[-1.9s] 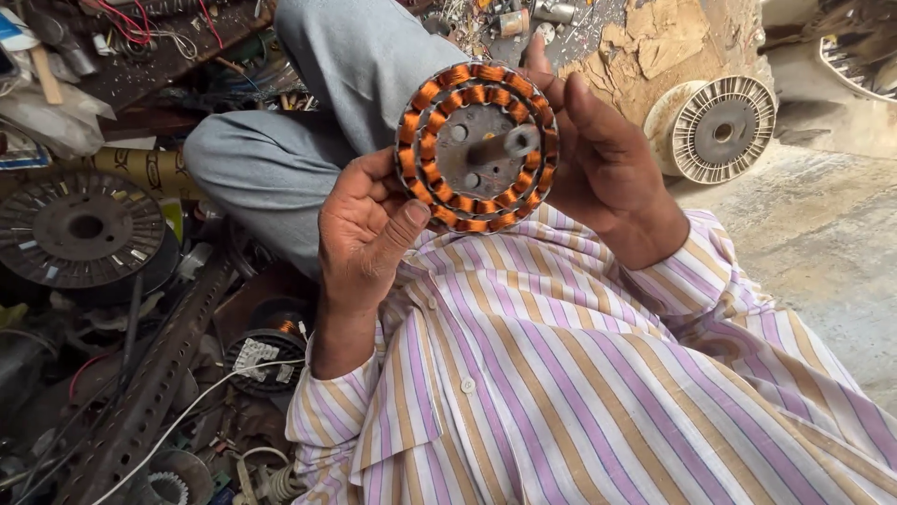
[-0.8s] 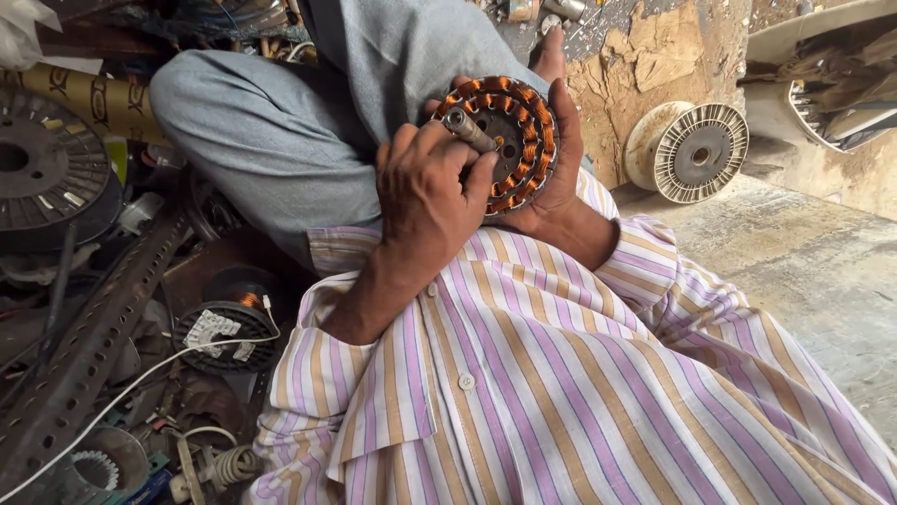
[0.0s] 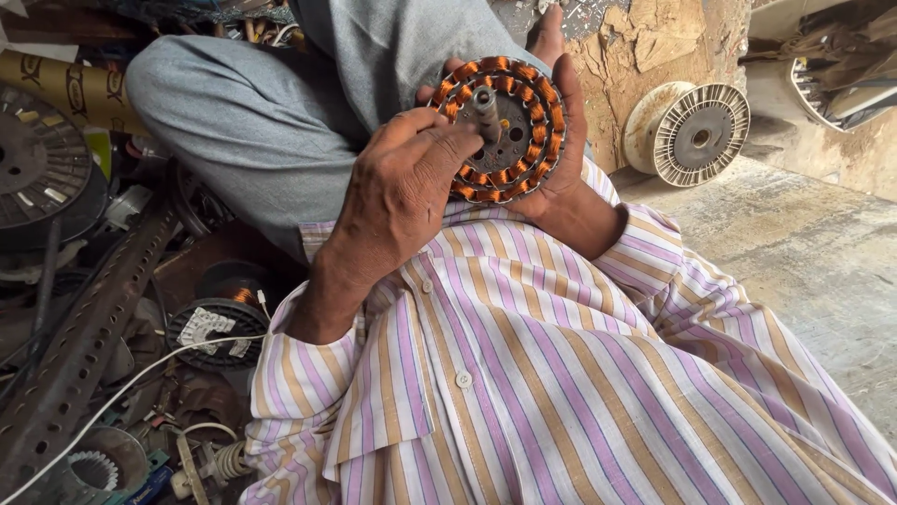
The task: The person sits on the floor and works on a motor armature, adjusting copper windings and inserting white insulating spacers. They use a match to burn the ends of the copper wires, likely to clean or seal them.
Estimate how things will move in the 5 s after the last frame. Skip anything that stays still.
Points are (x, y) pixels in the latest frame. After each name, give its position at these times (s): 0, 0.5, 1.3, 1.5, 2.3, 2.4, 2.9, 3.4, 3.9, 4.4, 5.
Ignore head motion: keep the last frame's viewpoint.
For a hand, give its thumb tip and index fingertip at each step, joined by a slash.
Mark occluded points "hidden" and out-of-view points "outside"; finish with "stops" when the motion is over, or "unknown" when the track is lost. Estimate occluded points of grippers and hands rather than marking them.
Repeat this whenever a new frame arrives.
copper-wound motor armature with shaft: (496, 129) (492, 130) (493, 131) (494, 130) (498, 119) (493, 131) (488, 151) (505, 177) (504, 180) (503, 174) (493, 167)
left hand: (458, 153)/(473, 128) (457, 161)/(458, 150) (460, 152)/(445, 135) (442, 154)/(433, 128) (478, 205)/(421, 83) (502, 212)/(422, 99) (491, 158)/(475, 102) (507, 164)/(530, 127) (499, 149)/(499, 147) (514, 159)/(533, 166) (444, 113)/(448, 100)
right hand: (579, 56)/(478, 54) (573, 58)/(476, 67) (570, 62)/(454, 74) (571, 61)/(452, 69) (580, 49)/(473, 52) (550, 56)/(473, 67) (562, 169)/(552, 181) (545, 184)/(533, 128) (537, 194)/(532, 143) (542, 191)/(538, 148) (560, 137)/(557, 132)

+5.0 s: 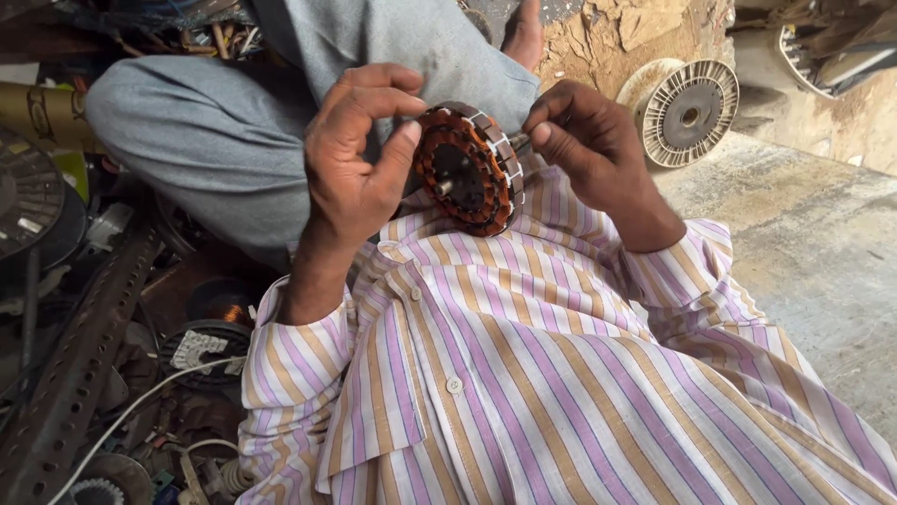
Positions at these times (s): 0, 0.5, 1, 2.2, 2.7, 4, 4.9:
left hand: (413, 119)/(416, 107) (472, 142)/(470, 135) (458, 198)/(455, 157) (481, 137)/(489, 122) (476, 130)/(483, 123) (477, 132)/(478, 120) (480, 149)/(478, 139)
right hand: (537, 134)/(534, 128) (524, 135)/(518, 128) (501, 169)/(507, 114) (552, 154)/(530, 73) (536, 182)/(522, 66) (541, 193)/(503, 94) (591, 195)/(515, 126)

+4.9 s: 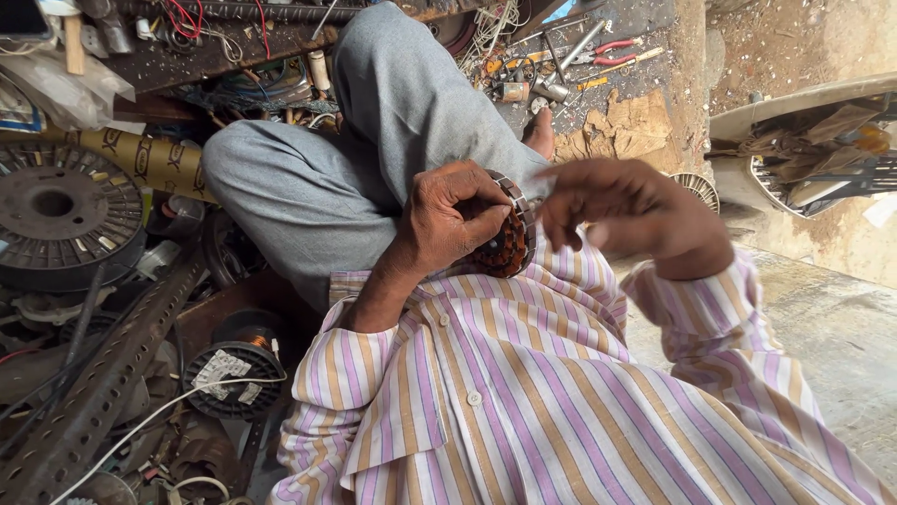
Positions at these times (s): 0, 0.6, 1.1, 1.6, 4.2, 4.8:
left hand: (503, 210)/(503, 202) (501, 207)/(500, 203) (501, 215)/(499, 212) (443, 197)/(440, 183) (436, 155)/(431, 137) (497, 170)/(490, 158)
right hand: (595, 241)/(536, 185) (534, 207)/(525, 179) (570, 154)/(578, 150) unknown

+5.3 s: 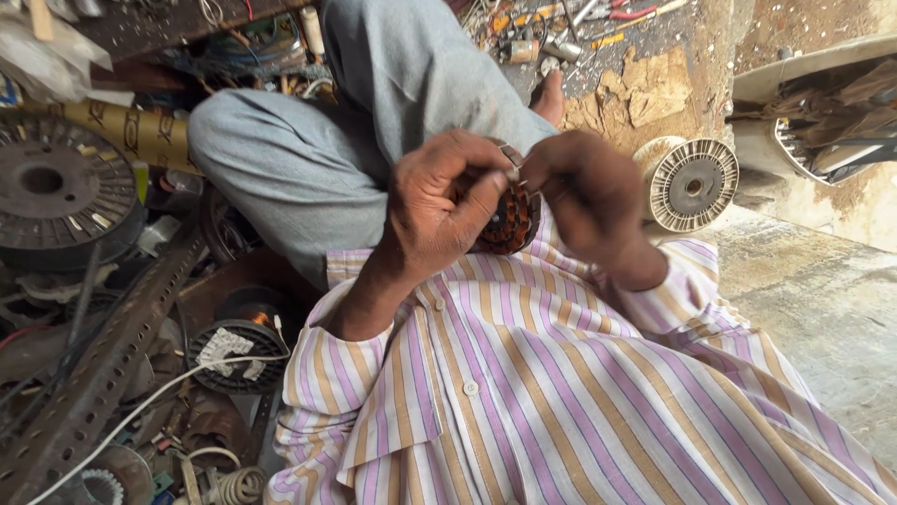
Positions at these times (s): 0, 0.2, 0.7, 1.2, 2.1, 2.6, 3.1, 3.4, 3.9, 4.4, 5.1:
left hand: (491, 170)/(493, 166) (465, 184)/(467, 180) (513, 187)/(515, 175) (530, 182)/(493, 171) (513, 182)/(491, 182) (515, 151)/(509, 126) (501, 194)/(490, 192) (498, 208)/(489, 202) (501, 215)/(493, 210) (498, 213)/(492, 210) (511, 207)/(496, 203)
right hand: (552, 160)/(550, 157) (590, 113)/(592, 91) (545, 223)/(546, 185) (549, 228)/(548, 193) (549, 226)/(548, 191) (519, 139)/(529, 127) (556, 163)/(562, 160) (547, 244)/(539, 196) stops

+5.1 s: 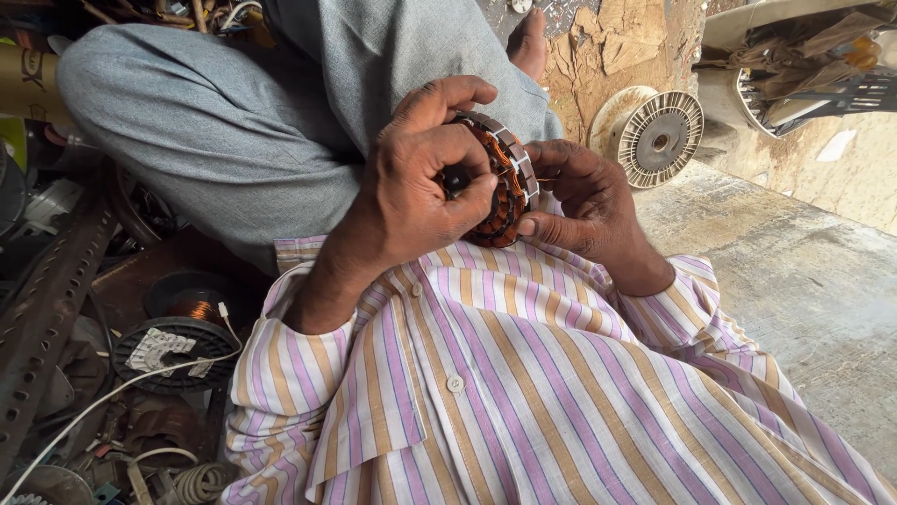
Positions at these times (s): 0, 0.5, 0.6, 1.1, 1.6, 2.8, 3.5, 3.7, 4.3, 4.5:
left hand: (489, 179)/(473, 174) (480, 176)/(465, 174) (482, 181)/(468, 178) (492, 187)/(476, 178) (477, 173)/(465, 167) (493, 177)/(481, 169) (492, 168)/(476, 163) (499, 160)/(486, 156) (506, 208)/(478, 87) (518, 234)/(497, 95)
right hand: (526, 228)/(520, 161) (540, 171)/(534, 142) (526, 185)/(521, 154) (516, 192)/(516, 162) (550, 152)/(556, 130) (533, 220)/(534, 167) (527, 215)/(526, 153) (538, 168)/(525, 147) (545, 140)/(543, 142) (540, 134)/(537, 131)

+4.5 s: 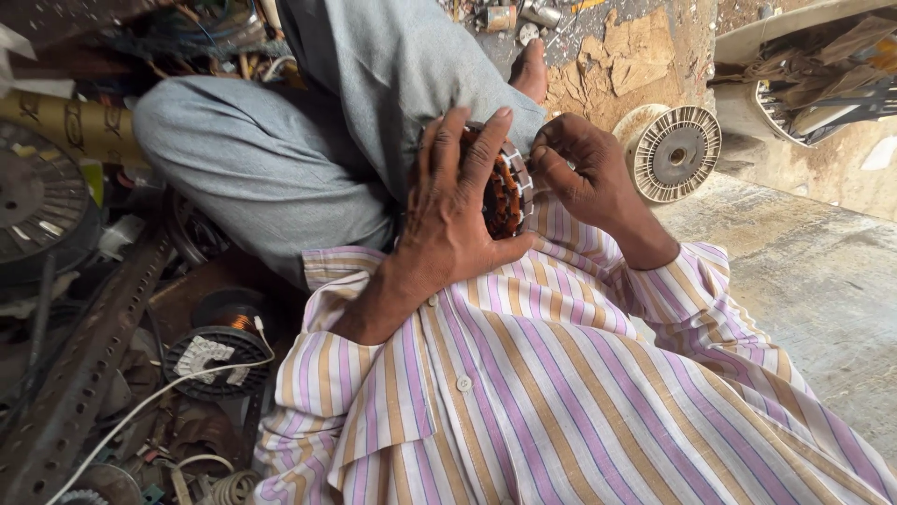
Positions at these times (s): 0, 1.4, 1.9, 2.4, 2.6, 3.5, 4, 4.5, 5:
copper-wound motor armature with shaft: (493, 185) (401, 135) (383, 127) (392, 148) (388, 159) (428, 227) (424, 229) (415, 224) (413, 228)
left hand: (528, 246)/(497, 117) (227, 130)/(337, 29) (228, 136)/outside (239, 131)/(360, 29) (232, 138)/(357, 43) (265, 222)/(414, 136) (289, 197)/(426, 157) (277, 210)/(409, 154) (261, 212)/(404, 142)
right hand: (545, 152)/(543, 150) (463, 128)/(428, 93) (455, 184)/(438, 130) (386, 128)/(363, 87) (370, 151)/(351, 119) (442, 227)/(431, 190) (434, 212)/(407, 173) (422, 199)/(423, 175) (414, 204)/(414, 181)

